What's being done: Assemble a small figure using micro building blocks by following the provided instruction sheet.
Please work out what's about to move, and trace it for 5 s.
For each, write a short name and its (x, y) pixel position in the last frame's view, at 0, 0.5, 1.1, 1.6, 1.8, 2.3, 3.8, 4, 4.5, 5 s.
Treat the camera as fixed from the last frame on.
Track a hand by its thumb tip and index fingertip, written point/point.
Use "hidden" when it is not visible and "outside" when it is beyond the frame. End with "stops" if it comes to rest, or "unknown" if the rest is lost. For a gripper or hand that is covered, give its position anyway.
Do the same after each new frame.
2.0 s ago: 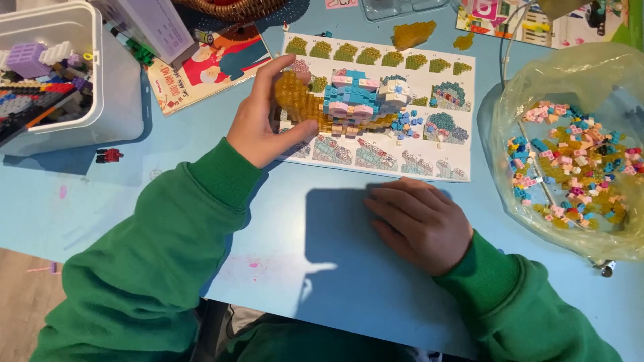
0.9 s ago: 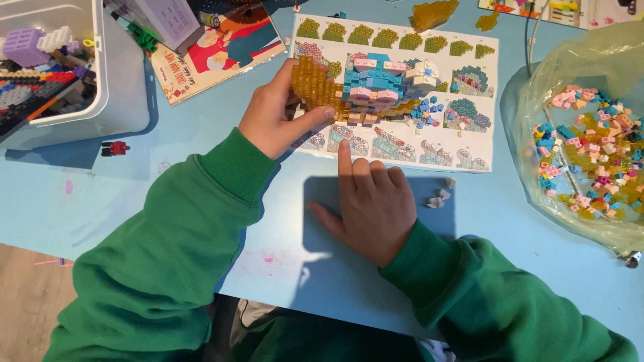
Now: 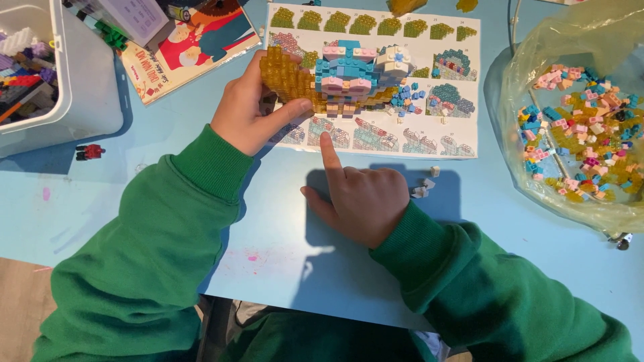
right hand: (305, 191)/(324, 134) (306, 190)/(326, 134) (305, 191)/(322, 137) (305, 192)/(322, 135) (305, 191)/(323, 136) (306, 191)/(324, 136) (307, 192)/(324, 137) (306, 191)/(324, 136) (308, 192)/(325, 137) (364, 135)/(384, 71)

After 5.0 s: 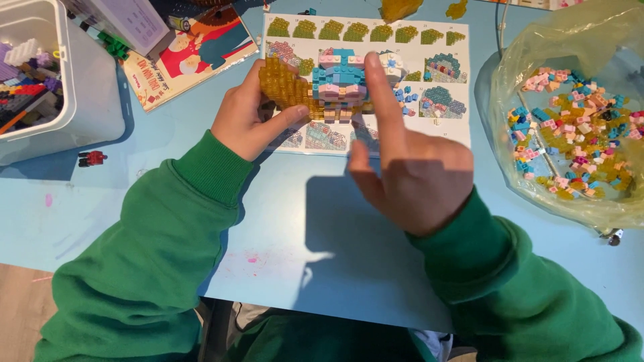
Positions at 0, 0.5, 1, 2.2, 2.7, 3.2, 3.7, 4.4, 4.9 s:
micro block figure on amber crescent: (332, 85) (337, 86) (305, 87) stops
left hand: (306, 109)/(291, 77) (310, 112)/(298, 79) (225, 102)/(192, 42) (480, 287)/(523, 227) (481, 288)/(515, 230) (481, 290)/(516, 233) (481, 289)/(520, 228) (475, 290)/(508, 230) (478, 292)/(508, 235)
right hand: (358, 136)/(376, 74) (545, 50)/(544, 9) (561, 120)/(559, 129) (544, 153)/(540, 150) (486, 137)/(483, 127) (498, 130)/(493, 129) (532, 128)/(529, 128) (619, 139)/(603, 129) (584, 137)/(582, 103)

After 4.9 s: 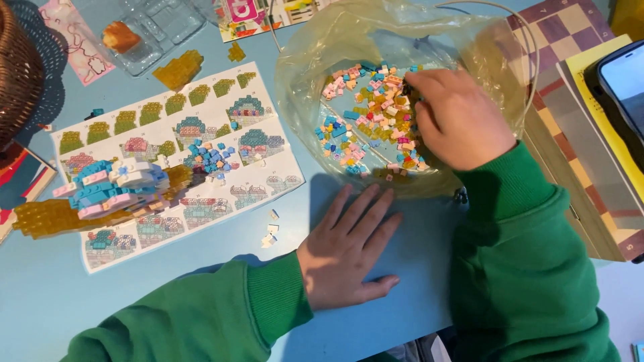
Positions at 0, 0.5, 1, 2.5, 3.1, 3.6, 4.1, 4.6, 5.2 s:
right hand: (420, 102)/(407, 74) (417, 100)/(396, 76) (424, 99)/(396, 97) (439, 102)/(401, 78) (425, 97)/(421, 81) (491, 94)/(469, 85) (436, 129)/(453, 88) (459, 109)/(453, 99) (439, 130)/(424, 122)

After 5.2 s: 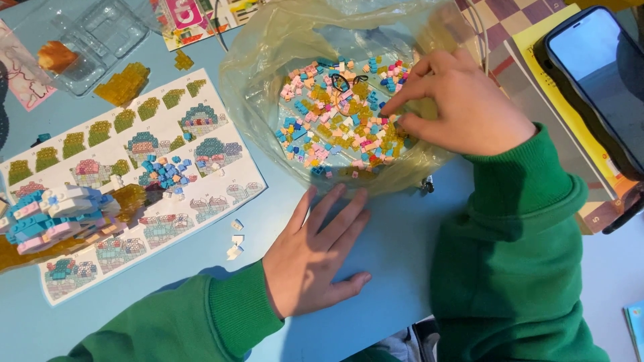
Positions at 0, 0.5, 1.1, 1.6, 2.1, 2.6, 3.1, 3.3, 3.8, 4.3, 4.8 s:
small pale pink block: hidden hidden hidden hidden (345, 121) (307, 203) (305, 188) (307, 187) (309, 183) (321, 191) (322, 190)
left hand: (367, 277)/(367, 214) (369, 277)/(371, 216) (369, 275)/(372, 215) (367, 277)/(372, 216) (368, 275)/(374, 215) (321, 200)/(322, 197) (311, 196)/(324, 205) (311, 196)/(321, 208) (319, 196)/(320, 206) (317, 194)/(329, 194) (319, 191)/(329, 191)
right hand: (401, 120)/(386, 113) (376, 126)/(394, 109) (371, 104)/(377, 89) (362, 135)/(355, 121) (351, 123)/(349, 125) (323, 201)/(321, 198) (320, 184)/(322, 187) (322, 181)/(324, 187) (319, 190)/(333, 187) (357, 113)/(352, 113) (357, 124)/(348, 126)

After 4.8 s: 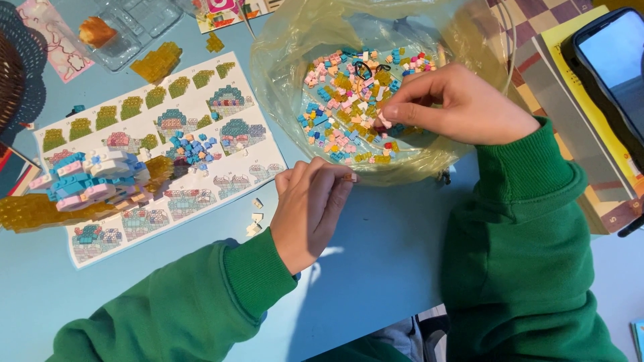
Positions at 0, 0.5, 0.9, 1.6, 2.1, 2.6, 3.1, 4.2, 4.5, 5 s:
small pink block: hidden hidden hidden hidden hidden hidden (340, 133) (347, 129) (318, 173) (303, 207)
left hand: (346, 181)/(353, 183) (354, 185)/(351, 195) (344, 179)/(348, 145) (361, 214)/(358, 199) (363, 217)/(362, 196) (363, 218)/(362, 197) (349, 203)/(351, 179) (320, 131)/(333, 116) (303, 181)/(328, 170) (280, 251)/(281, 217)
right hand: (387, 117)/(377, 120) (382, 131)/(392, 135) (388, 117)/(379, 122) (360, 152)/(352, 143) (366, 151)/(368, 147) (341, 143)/(330, 136) (340, 139)/(340, 132) (346, 128)/(340, 129) (310, 184)/(300, 179) (298, 215)/(292, 213)

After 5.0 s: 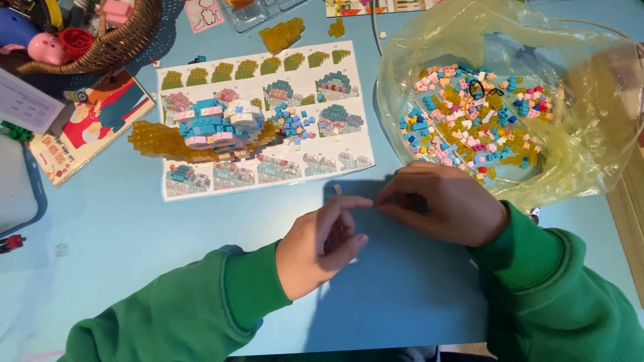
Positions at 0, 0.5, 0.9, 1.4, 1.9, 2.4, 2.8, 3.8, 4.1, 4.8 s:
yellow plastic bag of micro blocks: (495, 109) (495, 109) (480, 110) (485, 111) (495, 106) stops
tiny whitish block: hidden hidden hidden hidden hidden hidden hidden hidden (477, 87) (374, 160)
left hand: (360, 239)/(368, 207) (354, 250)/(369, 255) (367, 255)/(383, 233) (373, 244)/(386, 226) (375, 243)/(386, 227) (375, 244)/(385, 229) (376, 245)/(385, 230) (376, 246)/(385, 233) (372, 234)/(387, 220) (388, 219)/(395, 224)
right hand: (385, 209)/(379, 206) (479, 123)/(468, 118) (587, 99)/(575, 94) (519, 151)/(558, 135) (551, 116)/(559, 103) (544, 109)/(535, 80) (489, 116)/(478, 92) (518, 103)/(511, 81) (479, 86)/(485, 85) (376, 161)/(371, 155)

